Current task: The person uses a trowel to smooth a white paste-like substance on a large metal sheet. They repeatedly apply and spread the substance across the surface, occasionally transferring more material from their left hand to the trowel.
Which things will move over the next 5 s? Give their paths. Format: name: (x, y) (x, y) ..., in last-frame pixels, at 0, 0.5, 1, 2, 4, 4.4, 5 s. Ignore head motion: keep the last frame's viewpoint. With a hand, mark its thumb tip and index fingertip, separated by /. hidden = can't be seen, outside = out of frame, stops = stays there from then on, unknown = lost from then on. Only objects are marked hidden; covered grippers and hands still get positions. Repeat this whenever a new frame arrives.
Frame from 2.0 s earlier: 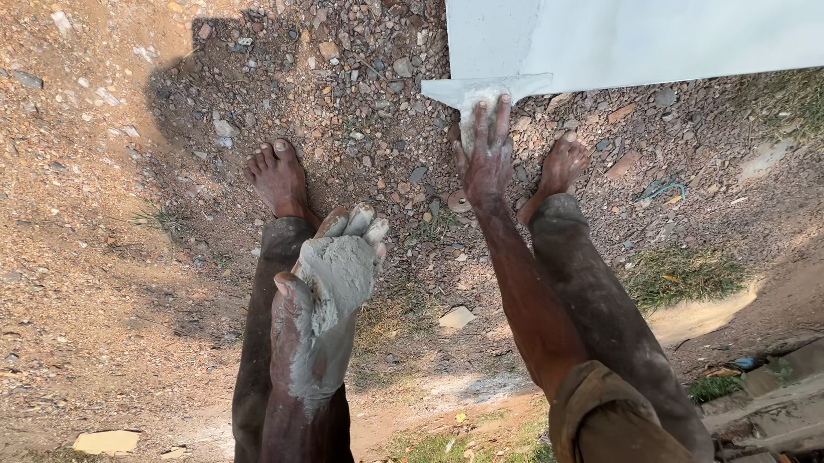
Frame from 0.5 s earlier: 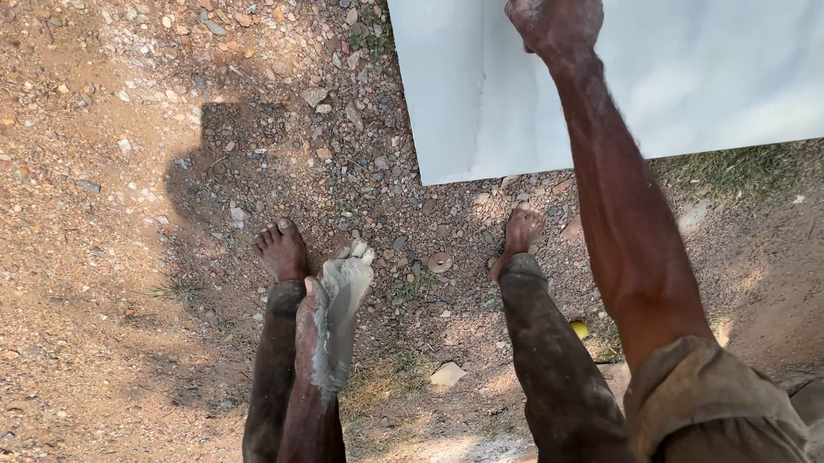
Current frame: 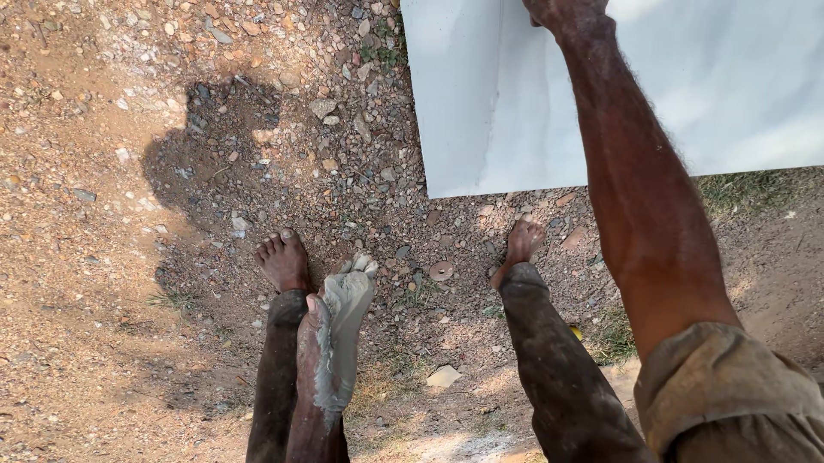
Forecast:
T-shaped putty trowel: hidden (528, 57) (525, 109) (474, 295) (609, 20) (589, 89) (493, 204)
left hand: (281, 239)/(315, 223) (269, 238)/(304, 220) (288, 299)/(323, 274) (357, 312)/(376, 286) (363, 304)/(376, 269) (367, 302)/(377, 268) (357, 290)/(377, 267)

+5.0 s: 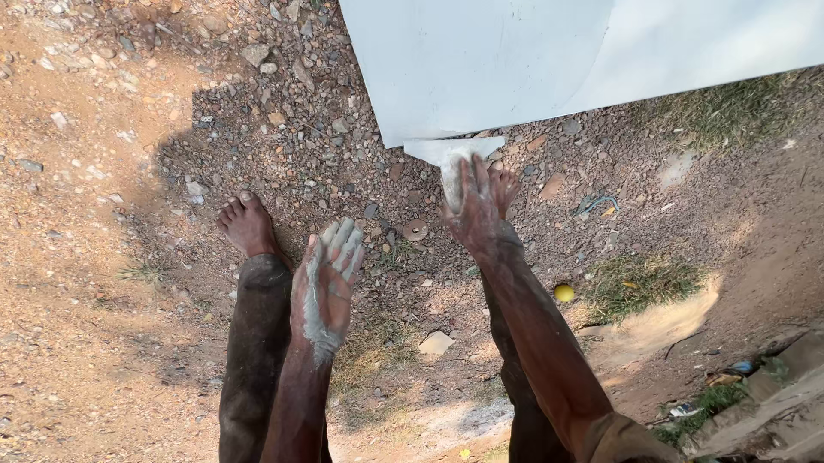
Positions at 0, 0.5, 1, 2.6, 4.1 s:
T-shaped putty trowel: (455, 158) (316, 310) (393, 244) hidden (360, 293)
left hand: (309, 242)/(333, 224) (274, 259)/(318, 223) (261, 249)/(315, 218) (258, 225)/(298, 205) (293, 261)/(349, 228)
right hand: (440, 206)/(465, 155) (340, 362)/(329, 306) (411, 297)/(403, 245) outside (378, 360)/(373, 296)

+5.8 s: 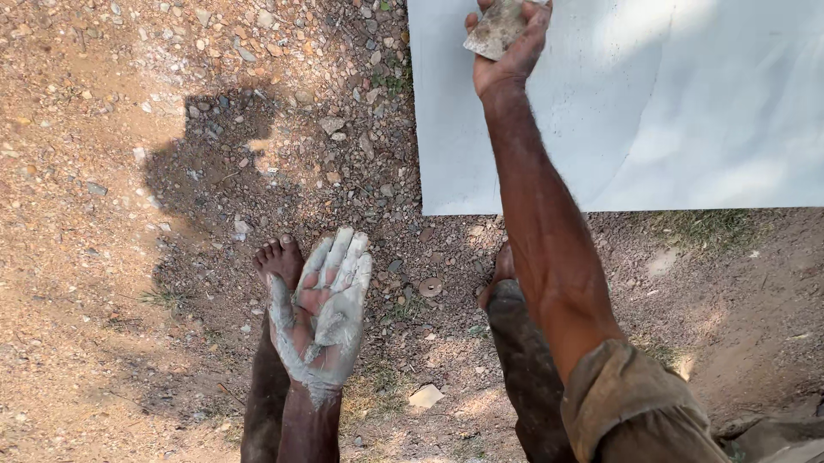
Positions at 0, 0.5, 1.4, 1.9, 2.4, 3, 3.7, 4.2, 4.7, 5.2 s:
T-shaped putty trowel: (497, 26) (486, 25) (450, 122) (465, 211) (380, 336) (523, 118) (481, 120) (456, 122) (477, 203) (402, 320)
left hand: (267, 278)/(329, 237) (262, 293)/(324, 253) (243, 296)/(309, 251) (269, 292)/(318, 254) (316, 281)/(349, 248) (311, 291)/(354, 253) (307, 275)/(343, 247) (294, 263)/(339, 227) (298, 269)/(341, 233) (324, 273)/(365, 243)
right hand: (529, 17)/outside outside (467, 151)/(460, 123) (486, 232)/(466, 229) (429, 370)/(419, 324) (513, 149)/(532, 103) unknown

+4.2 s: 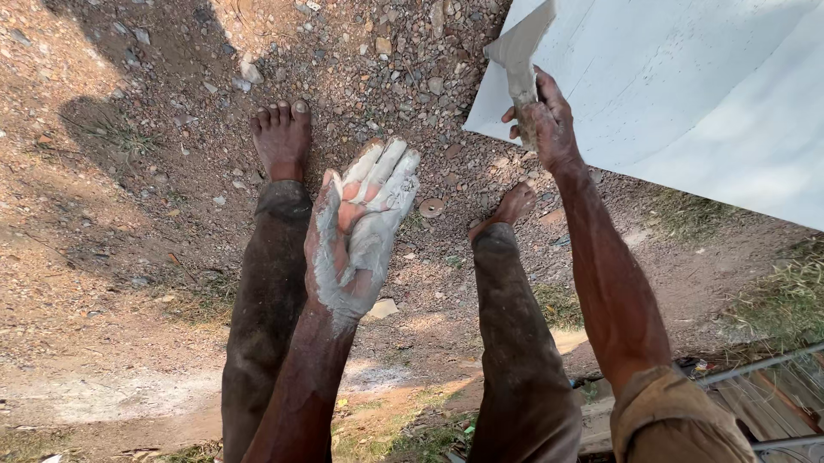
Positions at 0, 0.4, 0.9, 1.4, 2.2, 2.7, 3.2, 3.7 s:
T-shaped putty trowel: (520, 67) (506, 167) (410, 273) (624, 75) hidden hidden outside (572, 265)
left hand: (321, 181)/(378, 151) (321, 188)/(374, 158) (339, 198)/(389, 176) (368, 172)/(419, 149) (382, 154)/(429, 139) (386, 150)/(429, 133) (381, 158)/(418, 138) (389, 190)/(442, 189)
right hand: (535, 95)/(531, 61) (520, 195)/(505, 170) (438, 326)/(440, 283) (586, 105)/(637, 68) outside unknown

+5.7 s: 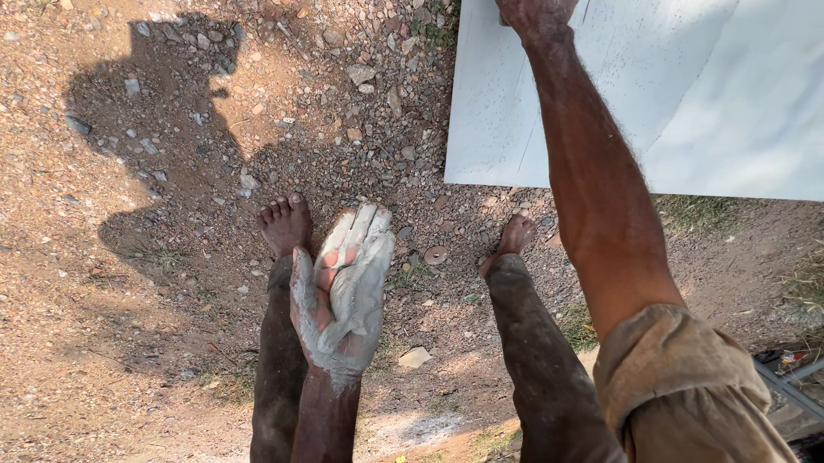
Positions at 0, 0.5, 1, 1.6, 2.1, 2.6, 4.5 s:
T-shaped putty trowel: hidden hidden (510, 34) (483, 124) (478, 215) (481, 332) hidden
left hand: (289, 256)/(347, 221) (291, 258)/(348, 225) (291, 261)/(343, 242) (282, 281)/(336, 239) (340, 263)/(357, 235) (395, 263)/(444, 222) (473, 227)/(480, 217)

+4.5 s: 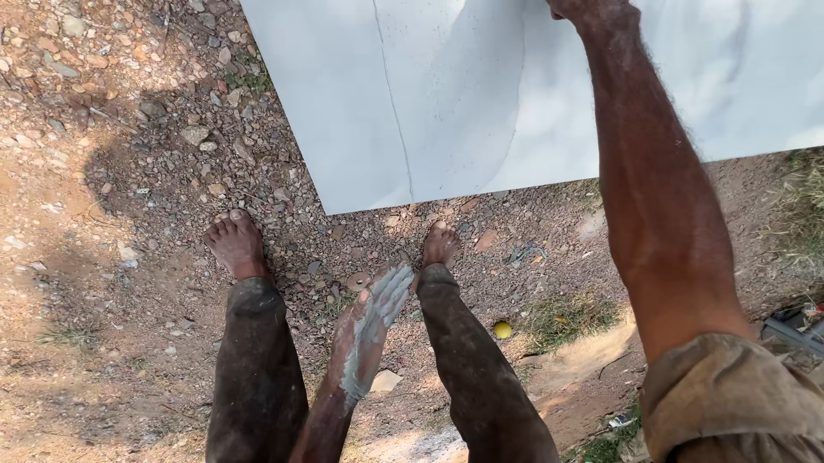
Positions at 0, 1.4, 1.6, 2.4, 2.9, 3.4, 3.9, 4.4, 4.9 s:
T-shaped putty trowel: hidden (496, 190) (473, 213) (410, 235) outside (424, 36) (431, 59) (439, 166) (467, 317)
left hand: (365, 293)/(389, 272) (360, 299)/(383, 275) (340, 293)/(359, 271) (209, 291)/(275, 239) (230, 283)/(289, 241) (227, 276)/(289, 236) (225, 277)/(286, 235) (230, 291)/(286, 250) (327, 288)/(361, 264)

